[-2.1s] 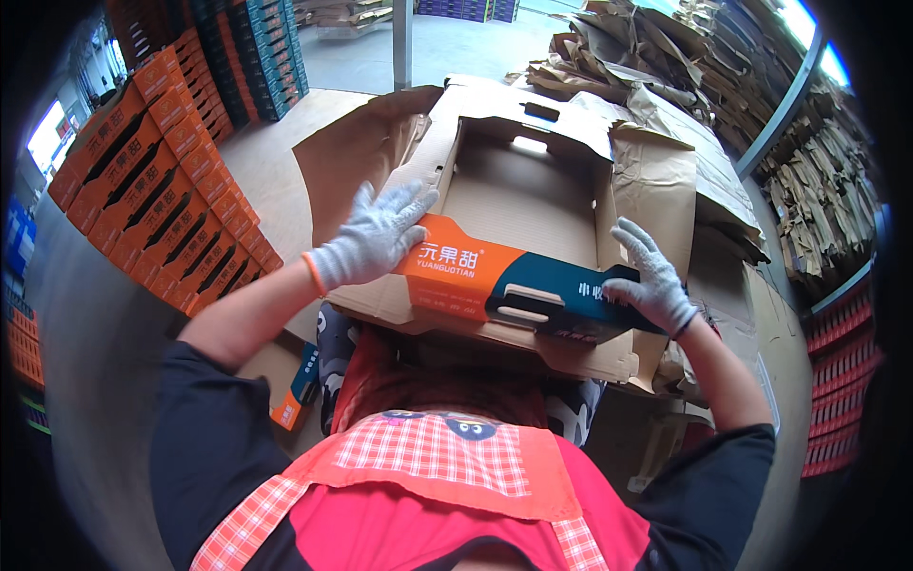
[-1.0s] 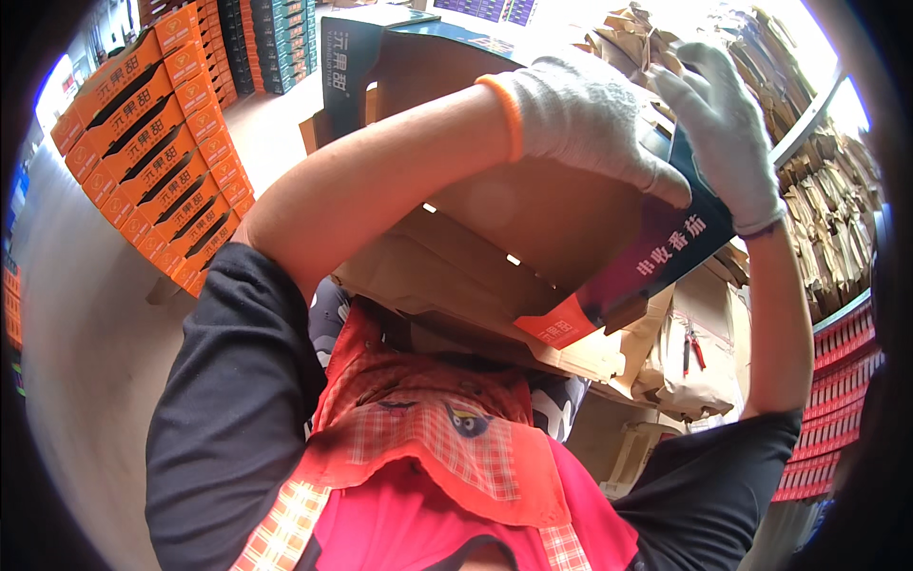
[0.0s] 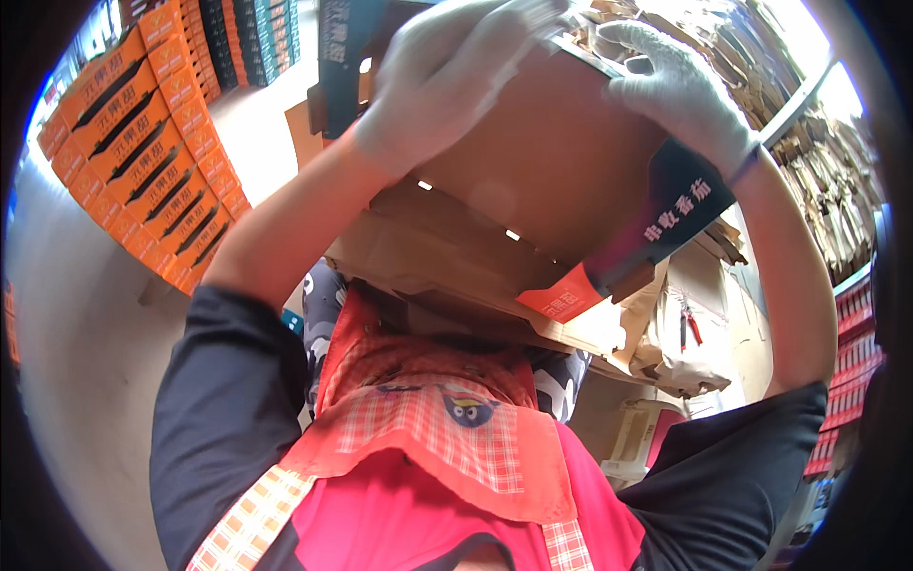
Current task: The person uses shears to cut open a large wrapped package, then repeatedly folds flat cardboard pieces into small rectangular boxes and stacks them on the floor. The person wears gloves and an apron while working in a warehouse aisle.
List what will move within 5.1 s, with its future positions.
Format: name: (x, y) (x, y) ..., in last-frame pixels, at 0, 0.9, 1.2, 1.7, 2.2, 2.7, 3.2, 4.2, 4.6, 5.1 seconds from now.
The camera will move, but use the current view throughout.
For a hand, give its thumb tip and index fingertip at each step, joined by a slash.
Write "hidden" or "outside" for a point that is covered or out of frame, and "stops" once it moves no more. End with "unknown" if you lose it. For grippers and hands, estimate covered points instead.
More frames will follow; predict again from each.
orange and teal cardboard box: (521, 164) (627, 169) (631, 141) (574, 134) (322, 156) (157, 289) (218, 318) (307, 313) stops
orange and teal cardboard box: (435, 264) (435, 264) (435, 264) (435, 264) (435, 264) (435, 264) (435, 264) (435, 264) (507, 171) (541, 191)
left hand: (509, 45)/(533, 13) (720, 265)/(751, 133) (693, 276)/(636, 105) (607, 209)/(525, 26) (266, 309)/(258, 299) (331, 348)/(320, 343) (324, 358)/(318, 354) (322, 184)/(297, 156) (433, 137)/(412, 144) (435, 159)/(442, 163)
right hand: (606, 75)/(606, 49) (759, 133)/(738, 114) (690, 152)/(702, 154) outside (430, 221)/(422, 153) (269, 303)/(237, 292) (300, 344)/(280, 341) (465, 166)/(461, 162) (595, 223)/(626, 221) (607, 250)/(601, 231)

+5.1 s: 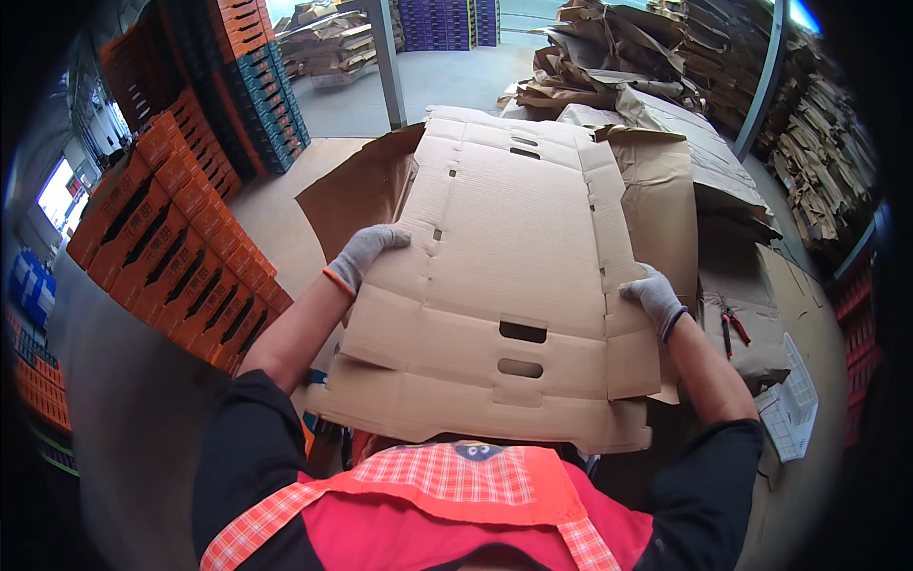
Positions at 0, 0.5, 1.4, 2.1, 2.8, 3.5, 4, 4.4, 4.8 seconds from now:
orange and teal cardboard box: (514, 250) (509, 260) (507, 259) (530, 187) (487, 235) (475, 254) (479, 226) (571, 207) (568, 184)
left hand: (423, 234)/(434, 234) (379, 309)/(393, 289) (424, 324)/(428, 296) (501, 326)/(531, 331) (628, 226)/(560, 181) (582, 143)/(534, 33) (421, 370)/(382, 224) (688, 286)/(686, 129) (655, 346)/(562, 185)
right hand: (619, 280)/(612, 260) (663, 290)/(640, 283) (612, 347)/(598, 311) (599, 144)/(554, 75) (625, 83)/(628, 78) (542, 159)/(535, 128) (600, 218)/(585, 221) (709, 97)/(688, 95) (604, 174)/(617, 165)

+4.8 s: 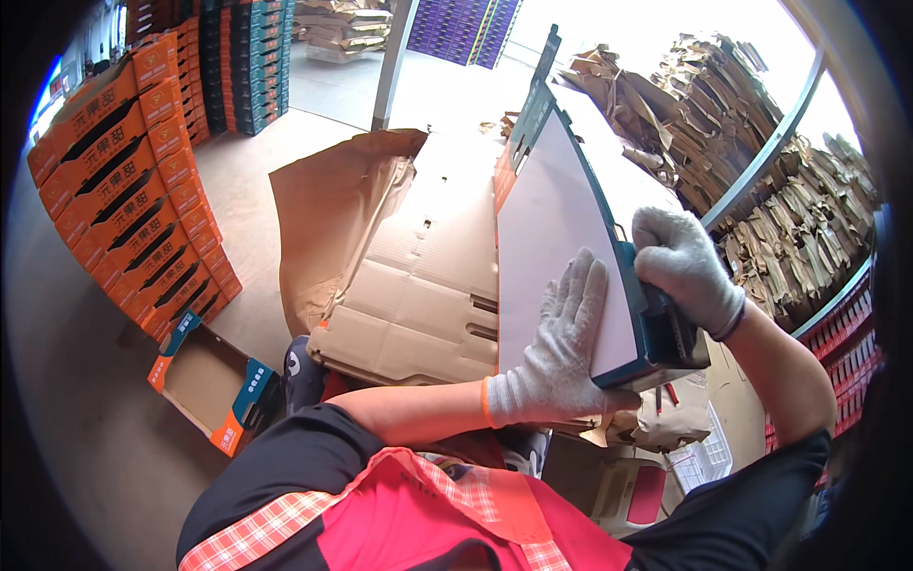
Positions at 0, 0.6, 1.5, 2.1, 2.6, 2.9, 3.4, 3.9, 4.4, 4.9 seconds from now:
orange and teal cardboard box: (585, 250) (554, 253) (499, 277) (488, 305) (541, 261) (499, 272) (510, 276) (486, 275) (532, 248) (601, 276)
left hand: (632, 402)/(594, 256) (565, 391)/(510, 278) (420, 292)/(391, 277) (374, 334)/(390, 314) (433, 328)/(449, 304) (514, 405)/(516, 400) (649, 309)/(609, 222) (643, 321)/(631, 234) (435, 437)/(491, 259) (666, 361)/(708, 257)
right hand: (632, 258)/(642, 252) (505, 132)/(500, 140) (580, 318)/(594, 284) (571, 395)/(562, 363) (646, 273)/(626, 231) (581, 222)/(561, 171) (664, 186)/(665, 193) (620, 215)/(621, 215) (627, 203)/(618, 161) (641, 263)/(627, 255)

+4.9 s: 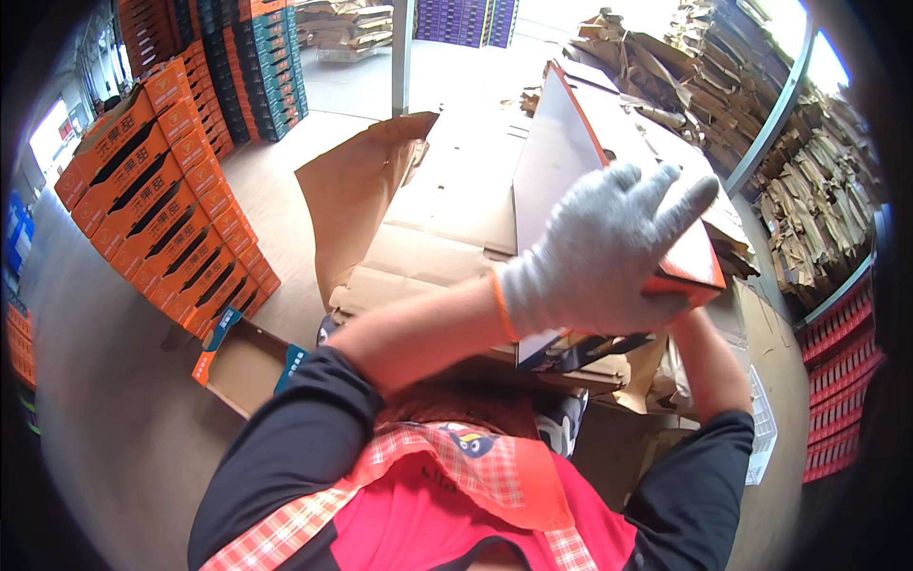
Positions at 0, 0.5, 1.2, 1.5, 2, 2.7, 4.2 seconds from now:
orange and teal cardboard box: (599, 214) (599, 187) (392, 234) (306, 230) (222, 349) (234, 363) (226, 366)
orange and teal cardboard box: (456, 221) (456, 221) (456, 221) (456, 221) (456, 221) (456, 221) (493, 246)
left hand: (675, 295)/(696, 171) (676, 331)/(594, 178) (366, 299)/(340, 257) (315, 377)/(278, 369) (339, 391)/(328, 390) (313, 393)/(312, 388) (425, 218)/(414, 188)
right hand: (647, 202)/(632, 197) (654, 193)/(661, 194) (492, 305)/(481, 205) (402, 292)/(366, 227) (290, 364)/(257, 350) (281, 358)/(261, 348) (572, 262)/(561, 238)

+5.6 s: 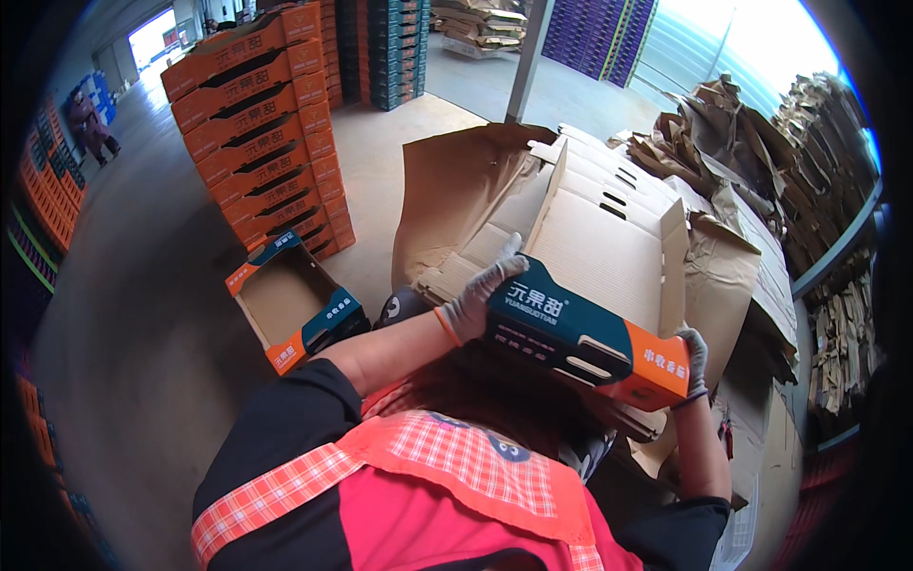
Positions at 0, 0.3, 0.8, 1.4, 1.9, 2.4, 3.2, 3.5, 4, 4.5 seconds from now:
orange and teal cardboard box: (599, 271) (629, 206) (497, 214) (534, 226) (508, 222) (644, 206) (626, 194) (576, 156) (637, 167) (588, 195)
left hand: (517, 264)/(528, 245) (553, 320)/(573, 322) (693, 316)/(664, 201) (698, 277)/(671, 209) (622, 259)/(657, 152) (664, 347)/(703, 254) (698, 353)/(662, 231) (652, 333)/(625, 225) (648, 320)/(620, 184) (647, 225)/(677, 147)
right hand: (680, 331)/(673, 322) (761, 266)/(748, 189) (694, 154)/(695, 170) (717, 194)/(728, 213) (678, 207)/(665, 145) (683, 250)/(672, 236) (695, 227)/(700, 223) (559, 230)/(547, 205) (674, 183)/(663, 190) (719, 172)/(733, 185)

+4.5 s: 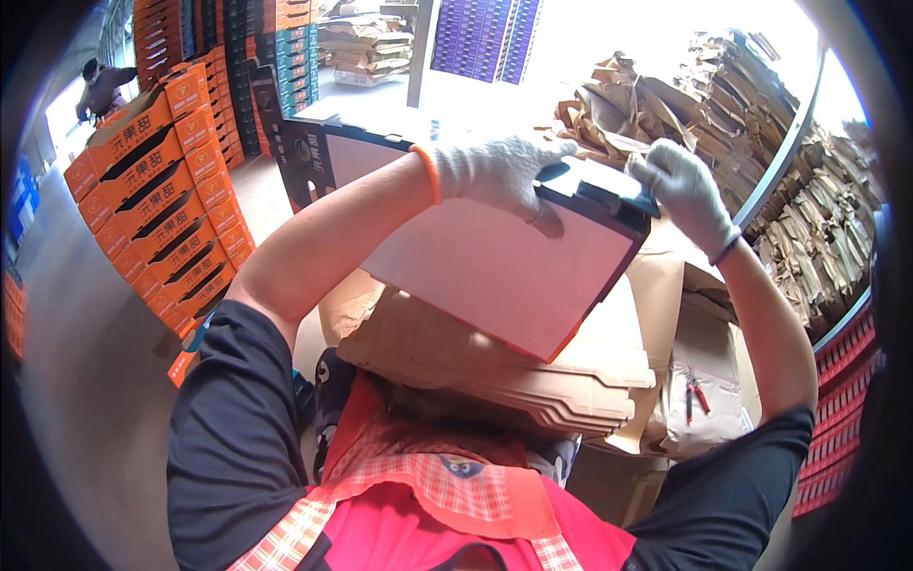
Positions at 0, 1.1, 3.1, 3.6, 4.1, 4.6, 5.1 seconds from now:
orange and teal cardboard box: (478, 236) (504, 231) (491, 242) (496, 251) (365, 271) (460, 279) (498, 289)
left hand: (551, 243)/(572, 150) (568, 261)/(621, 227) (567, 271)/(639, 242) (557, 288)/(614, 262) (459, 379)/(533, 300) (297, 353)/(301, 326) (361, 251)/(398, 253)
right hand: (622, 166)/(639, 174) (653, 217)/(666, 218) (647, 274)/(642, 252) (602, 284)/(635, 278) (350, 261)/(352, 248) (556, 285)/(542, 271) (550, 380)/(554, 352)

